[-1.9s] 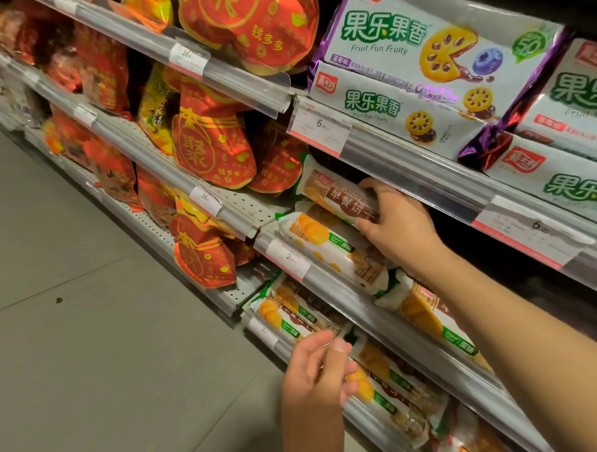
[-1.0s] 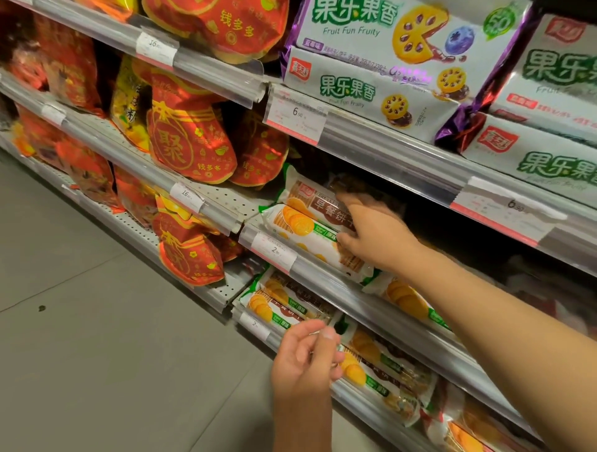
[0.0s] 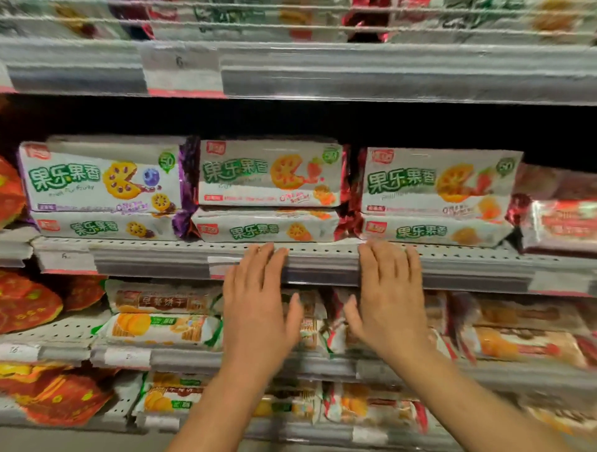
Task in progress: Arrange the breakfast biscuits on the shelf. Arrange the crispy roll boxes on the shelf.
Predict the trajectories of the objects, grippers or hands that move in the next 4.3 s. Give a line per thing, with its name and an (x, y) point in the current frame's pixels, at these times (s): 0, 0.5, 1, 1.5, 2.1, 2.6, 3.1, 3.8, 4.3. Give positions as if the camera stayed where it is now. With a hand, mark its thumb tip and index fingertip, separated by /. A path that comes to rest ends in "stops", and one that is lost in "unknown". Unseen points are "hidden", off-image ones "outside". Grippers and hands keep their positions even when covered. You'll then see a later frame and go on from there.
left hand: (295, 294)/(280, 253) (286, 287)/(278, 251) (284, 140)/(291, 126) outside outside outside outside outside outside
right hand: (354, 300)/(368, 250) (357, 305)/(370, 251) (374, 283)/(370, 267) unknown

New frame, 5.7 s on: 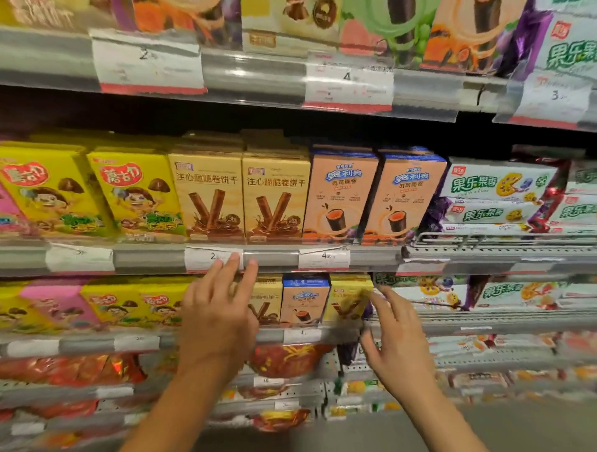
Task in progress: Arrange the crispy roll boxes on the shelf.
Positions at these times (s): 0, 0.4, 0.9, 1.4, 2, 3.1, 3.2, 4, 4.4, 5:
pale yellow crispy roll box: (349, 299) (345, 301) (350, 310) (323, 326) (324, 240) (343, 188) (341, 187) (348, 195) (357, 222) outside
peach Oreo roll box with blue top: (177, 21) (177, 21) (177, 21) (177, 21) (177, 21) outside outside (141, 81) (164, 171) (163, 183)
left hand: (242, 308)/(246, 262) (254, 322)/(247, 265) (267, 313)/(248, 256) (270, 305)/(254, 250) (209, 68)/(223, 31) outside outside outside (145, 119)/(145, 71) (138, 151)/(151, 116)
right hand: (366, 328)/(371, 296) (348, 323)/(355, 283) (383, 345)/(371, 314) (333, 298)/(326, 281) (364, 185)/(338, 162) (382, 116)/(364, 88) (379, 115)/(364, 87) (375, 120)/(353, 108) (350, 152)/(340, 136) unknown

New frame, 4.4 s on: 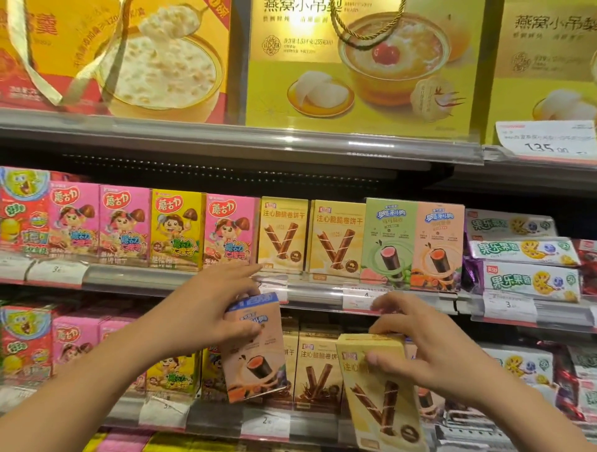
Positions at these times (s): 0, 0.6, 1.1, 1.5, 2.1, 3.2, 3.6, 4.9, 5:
pale yellow crispy roll box: (381, 396) (301, 231) (279, 227) (281, 233) (283, 238) (283, 248) stops
peach Oreo roll box with blue top: (254, 348) (249, 354) (252, 359) (253, 361) (253, 359) (295, 405) outside outside outside
left hand: (266, 328)/(265, 300) (253, 341)/(257, 317) (250, 344)/(248, 324) (250, 343)/(248, 323) (248, 341)/(249, 323) (310, 410)/(313, 373) outside outside/(276, 430) outside/(277, 431)
right hand: (368, 355)/(364, 337) (314, 203)/(312, 185) (285, 201)/(287, 178) (281, 210)/(284, 187) (285, 208)/(292, 198) (317, 407)/(315, 352) outside outside outside

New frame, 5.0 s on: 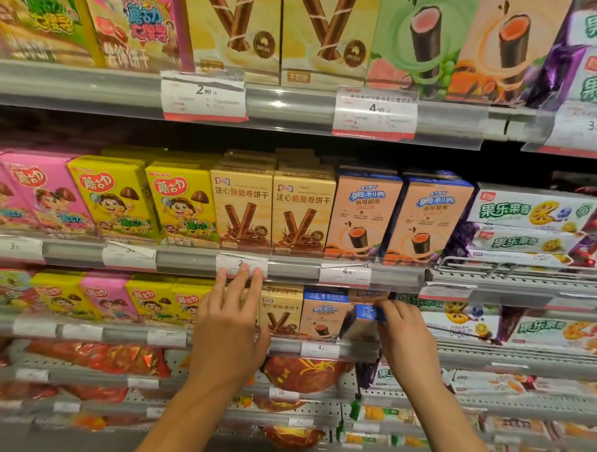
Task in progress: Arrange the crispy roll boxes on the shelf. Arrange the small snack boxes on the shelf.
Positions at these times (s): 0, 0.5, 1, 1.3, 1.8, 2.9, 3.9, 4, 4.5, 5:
yellow mushroom biscuit box: (63, 295) (63, 295) (63, 295) (63, 295) (63, 295) (63, 295) (63, 295) (63, 295) (66, 302) outside
left hand: (266, 331)/(254, 273) (264, 331)/(254, 273) (262, 331)/(254, 274) (260, 334)/(253, 276) (267, 333)/(254, 273) (149, 308)/(130, 262) (58, 310)/(66, 286) (53, 317)/(53, 283) (31, 337)/(41, 302) outside
right hand: (384, 345)/(379, 311) (377, 327)/(373, 305) (376, 334)/(380, 312) (370, 339)/(377, 308) (326, 330)/(324, 291) (281, 328)/(298, 276) (162, 306)/(169, 265) (163, 306)/(169, 268) (97, 321)/(102, 304) outside/(5, 276)

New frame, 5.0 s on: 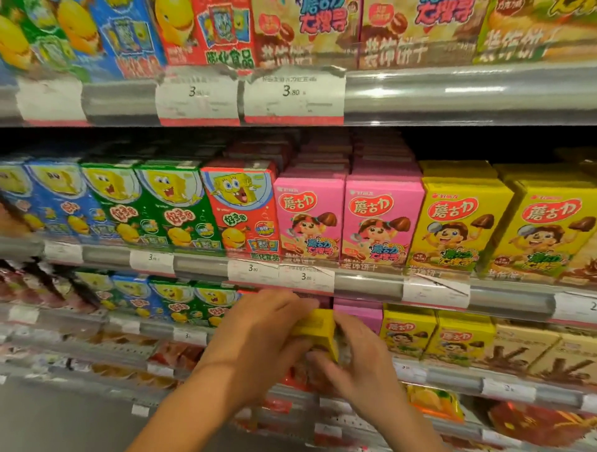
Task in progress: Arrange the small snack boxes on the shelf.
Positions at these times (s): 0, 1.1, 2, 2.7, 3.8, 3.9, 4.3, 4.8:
yellow mushroom biscuit box: (315, 334) (256, 192) (253, 214) (257, 217) (264, 212) (262, 212) (261, 210) (259, 208)
yellow mushroom biscuit box: (546, 28) (546, 28) outside outside outside outside outside outside
left hand: (313, 342)/(320, 304) (241, 149)/(268, 120) (245, 183)/(265, 157) (246, 183)/(259, 166) (259, 179)/(264, 162) (256, 177)/(262, 160) (256, 180)/(263, 161) (256, 181)/(259, 166)
right hand: (308, 352)/(317, 312) outside unknown

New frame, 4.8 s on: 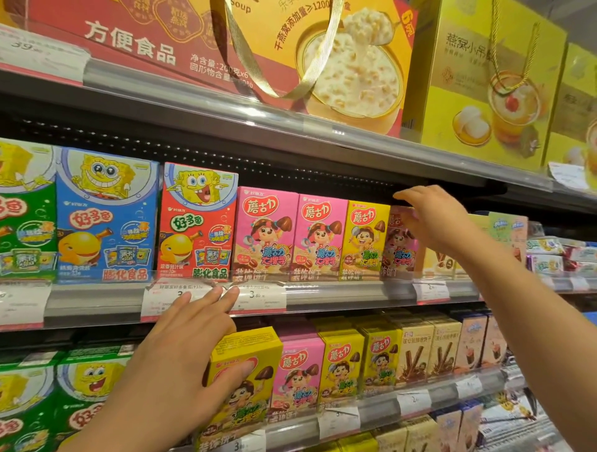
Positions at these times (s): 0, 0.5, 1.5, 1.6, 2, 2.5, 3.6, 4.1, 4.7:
yellow mushroom biscuit box: (241, 384) (241, 382) outside outside outside outside outside outside outside
pink mushroom biscuit box: (402, 244) (396, 239) (324, 439) (300, 446) (280, 443) outside outside outside outside
left hand: (256, 365)/(240, 349) (255, 364)/(239, 348) outside outside outside outside outside outside outside
right hand: (404, 214)/(396, 193) (407, 231)/(407, 199) (340, 438)/(344, 399) (321, 447)/(324, 404) (294, 441)/(294, 402) outside outside outside outside

